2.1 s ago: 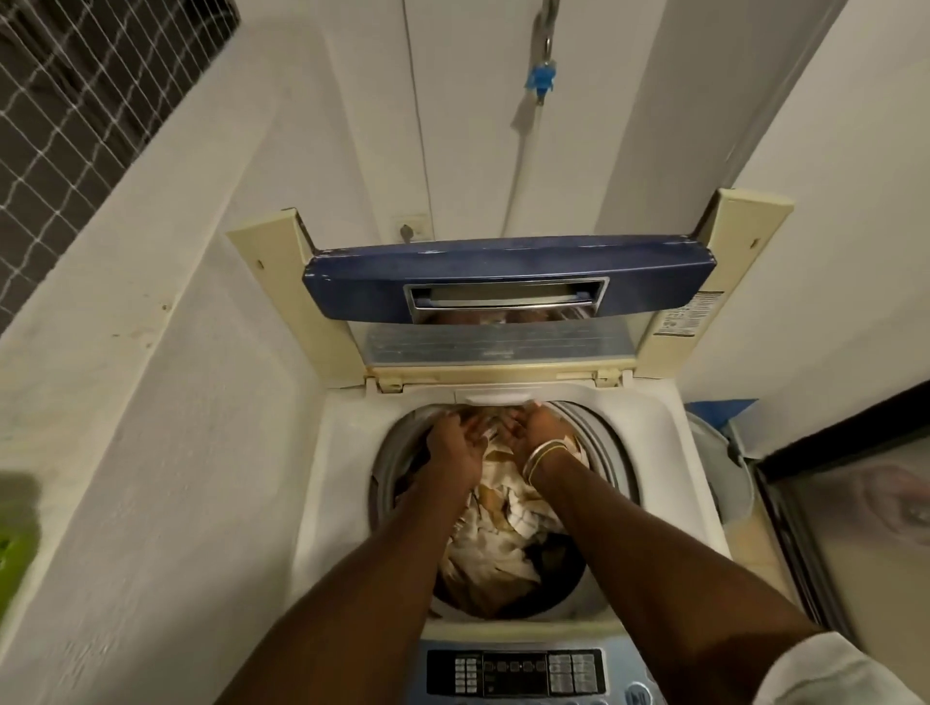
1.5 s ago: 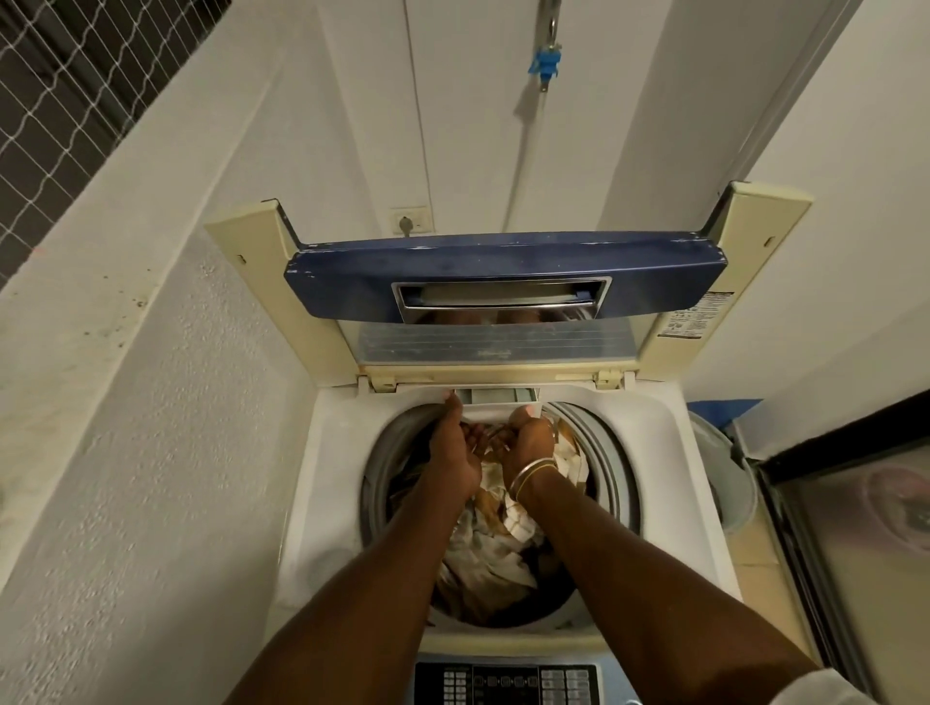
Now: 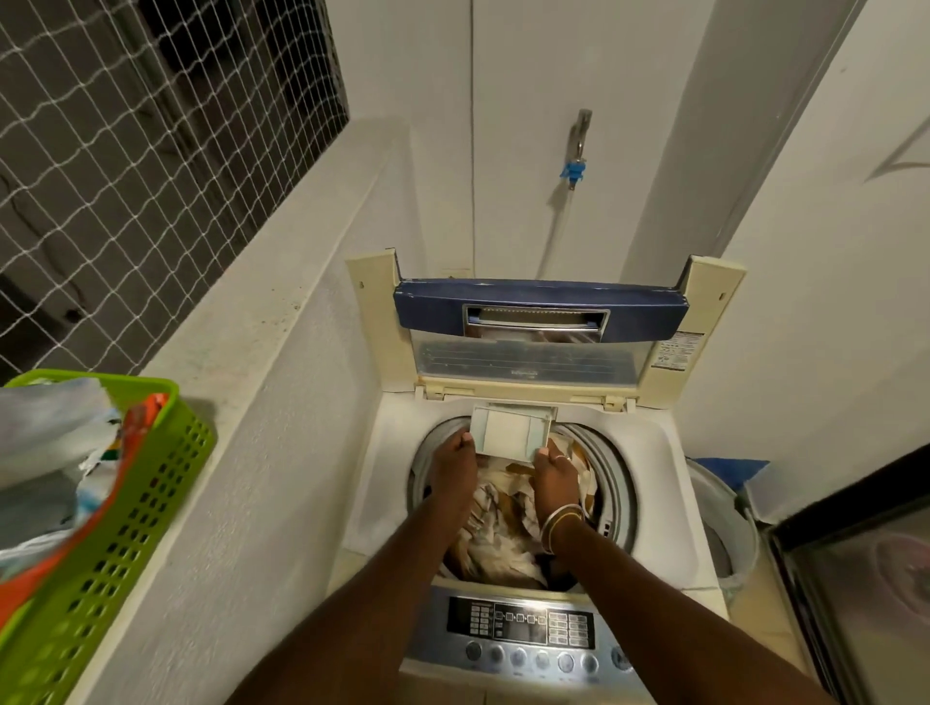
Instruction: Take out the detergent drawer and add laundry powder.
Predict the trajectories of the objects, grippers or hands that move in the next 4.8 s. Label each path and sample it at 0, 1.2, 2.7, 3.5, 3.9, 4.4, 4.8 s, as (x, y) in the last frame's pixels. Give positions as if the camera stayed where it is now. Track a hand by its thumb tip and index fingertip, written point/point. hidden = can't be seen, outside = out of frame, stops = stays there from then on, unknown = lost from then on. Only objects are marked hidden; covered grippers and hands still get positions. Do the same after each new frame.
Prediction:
white plastic detergent drawer: (510, 433) (360, 304) (219, 334) stops
left hand: (471, 437)/(485, 433) (343, 373)/(308, 340) (300, 380)/(228, 339) (485, 461)/(466, 425) (429, 422)/(409, 383) outside outside
right hand: (539, 450)/(531, 441) (410, 297)/(404, 281) (303, 322)/(307, 305) (500, 451)/(506, 415) (432, 421)/(443, 390) (23, 369)/(4, 352) outside

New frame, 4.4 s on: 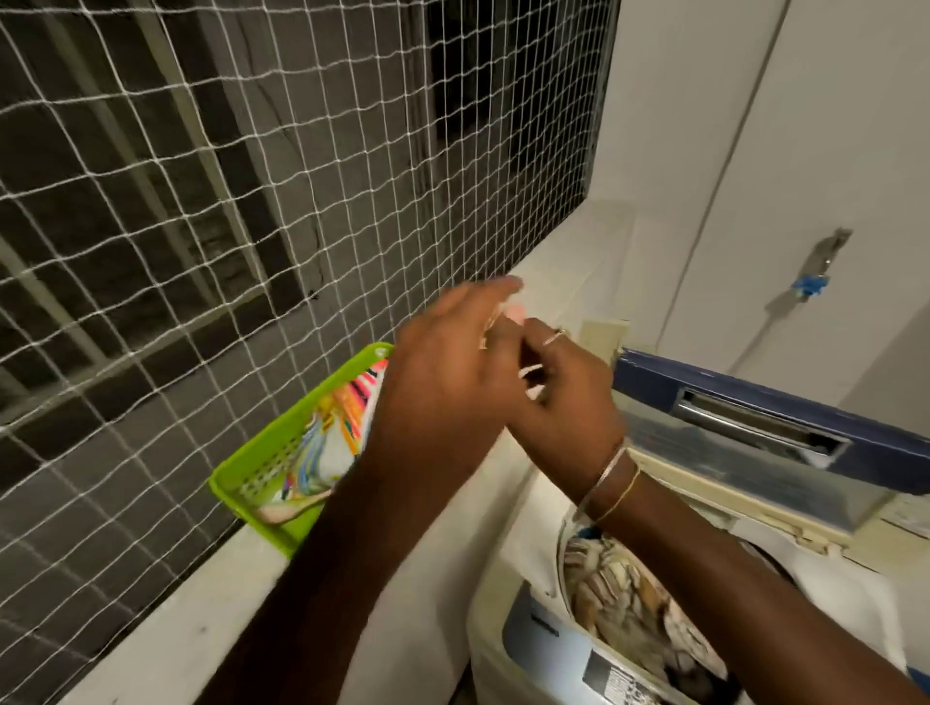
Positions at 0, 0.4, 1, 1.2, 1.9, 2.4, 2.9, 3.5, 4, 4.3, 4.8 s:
metal spoon: hidden hidden hidden hidden hidden (444, 398) (452, 384) (491, 319) (498, 322) (498, 341) (500, 342)
left hand: (492, 304)/(504, 275) (352, 349)/(377, 340) (357, 369)/(382, 348) (355, 365)/(381, 346) (349, 369)/(379, 352) (350, 348)/(380, 337) (367, 319)/(398, 312) (417, 273)/(445, 292) (454, 291)/(462, 311) (464, 305)/(467, 330) (465, 309)/(468, 332)
right hand: (481, 357)/(474, 344) (386, 419)/(396, 397) (396, 429)/(407, 397) (412, 404)/(412, 385) (404, 418)/(402, 423) (476, 378)/(459, 383) (508, 348)/(496, 353) (557, 281)/(539, 286) (546, 299)/(536, 303) (544, 322)/(534, 329) (542, 316)/(528, 321)

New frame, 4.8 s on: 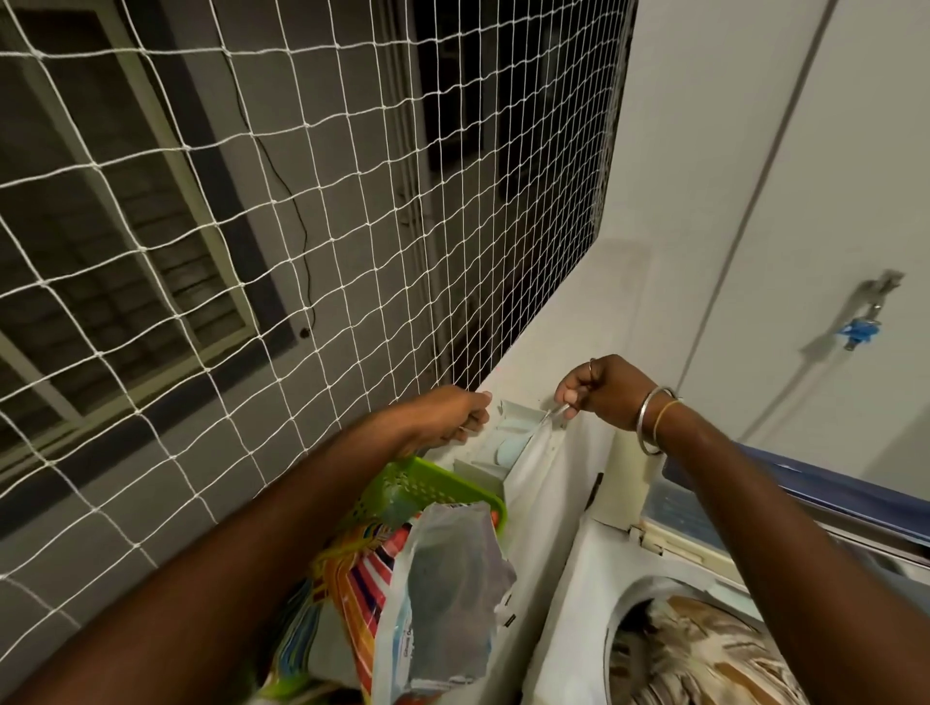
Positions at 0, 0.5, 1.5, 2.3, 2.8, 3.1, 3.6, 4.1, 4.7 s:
metal spoon: (530, 432) (534, 414) (513, 549) (502, 565) (494, 577) (520, 518) (535, 413) (535, 424) (548, 399)
left hand: (487, 394)/(491, 421) (487, 396)/(490, 425) (422, 449)/(450, 468) (412, 456)/(445, 483) (430, 433)/(459, 463) (442, 407)/(466, 427) (460, 387)/(473, 409) (467, 394)/(476, 414) (476, 397)/(482, 420)
right hand: (580, 398)/(565, 406) (574, 369)/(556, 378) (592, 501)/(569, 495) (458, 608)/(445, 621) (563, 526)/(549, 533) (612, 470)/(596, 465) (600, 389)/(586, 389) (580, 398)/(569, 402) (582, 366)/(571, 369)

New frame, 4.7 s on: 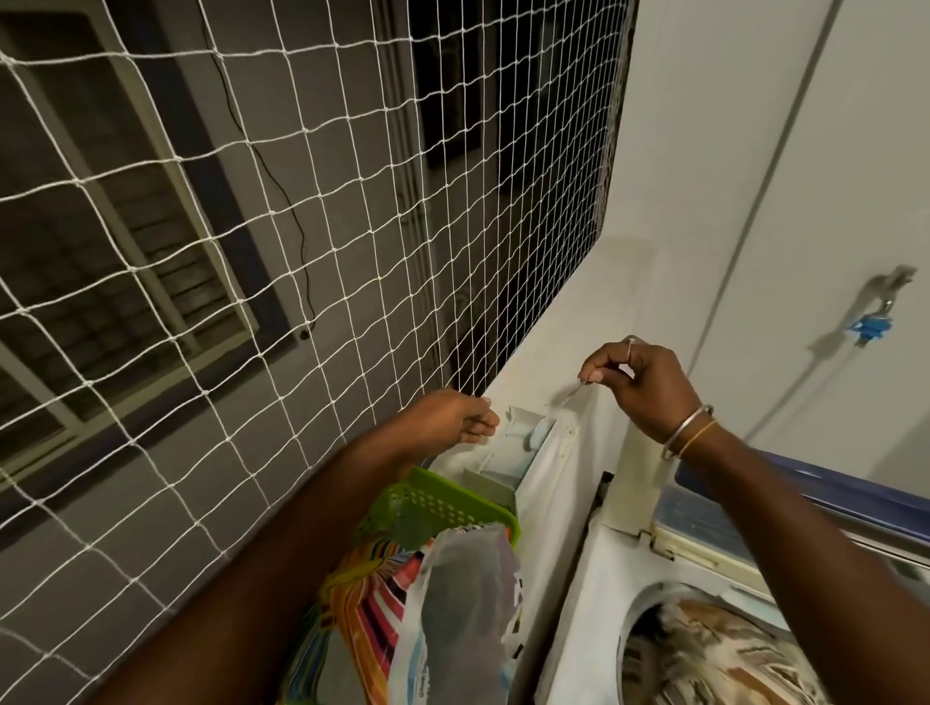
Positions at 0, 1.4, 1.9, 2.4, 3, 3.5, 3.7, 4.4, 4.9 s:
white plastic detergent drawer: (517, 454) (517, 454) (517, 454) (530, 454) (545, 455) (600, 466) (642, 491) (787, 649) (800, 650)
metal spoon: (558, 407) hidden (464, 678) hidden hidden hidden hidden hidden hidden
left hand: (484, 407)/(491, 430) (445, 489)/(474, 504) (556, 421)/(529, 370) (588, 398)/(529, 371) (552, 465)/(513, 475) (570, 488)/(531, 458) (591, 516)/(576, 476) (738, 648)/(737, 615) (761, 658)/(754, 620)
right hand: (592, 373)/(582, 376) (497, 575)/(491, 578) (556, 482)/(546, 478) (624, 383)/(601, 406) (559, 426)/(551, 433) (664, 449)/(650, 449) (713, 495)/(701, 499) (841, 693)/outside (843, 699)/(850, 700)

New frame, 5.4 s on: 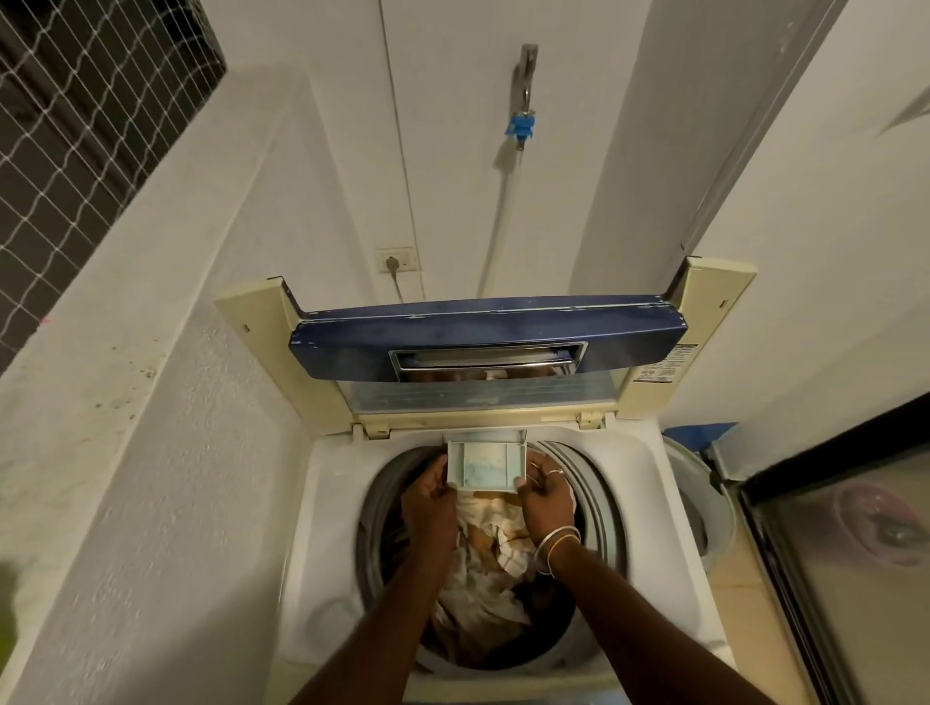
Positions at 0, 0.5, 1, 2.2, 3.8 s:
left hand: (457, 489)/(448, 458) (452, 480)/(446, 457) (449, 476)/(444, 457) (446, 445)/(444, 445) (442, 475)/(454, 474)
right hand: (517, 482)/(518, 460) (521, 484)/(520, 451) (516, 480)/(517, 453) (520, 447)/(516, 459) (524, 435)/(520, 453)

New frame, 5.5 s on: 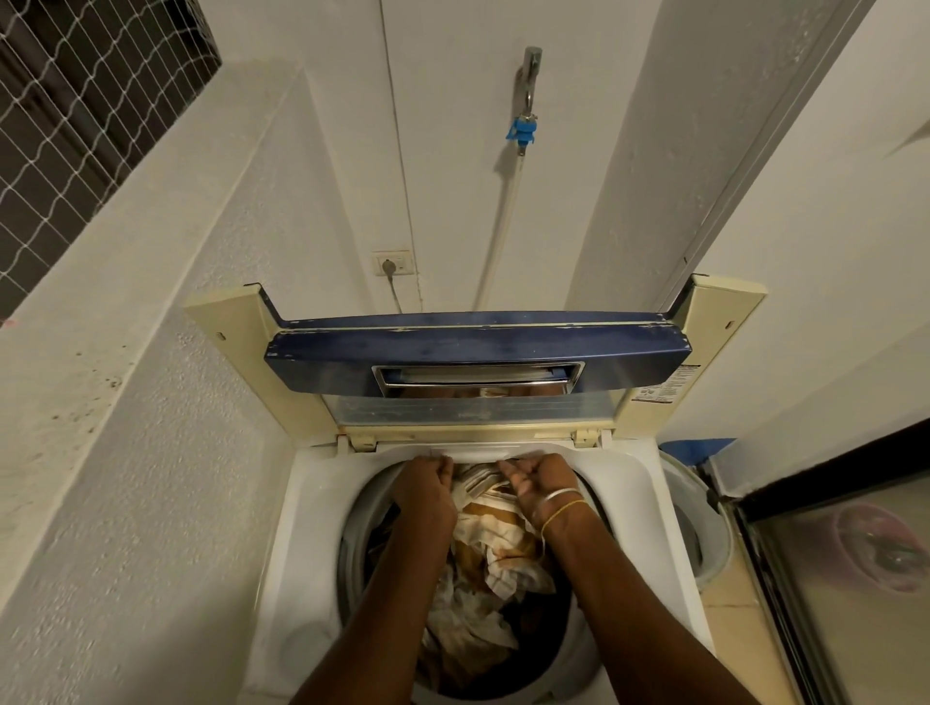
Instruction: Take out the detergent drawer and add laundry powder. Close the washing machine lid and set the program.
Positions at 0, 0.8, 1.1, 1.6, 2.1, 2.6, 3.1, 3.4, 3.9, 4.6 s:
right hand: (520, 474)/(514, 459) (473, 537)/(505, 486) (475, 583)/(516, 513) (630, 579)/(662, 512) (784, 601)/(802, 549) (741, 604)/(761, 551) (553, 593)/(576, 526) (508, 596)/(531, 529) (500, 608)/(523, 535) (551, 691)/(549, 597)

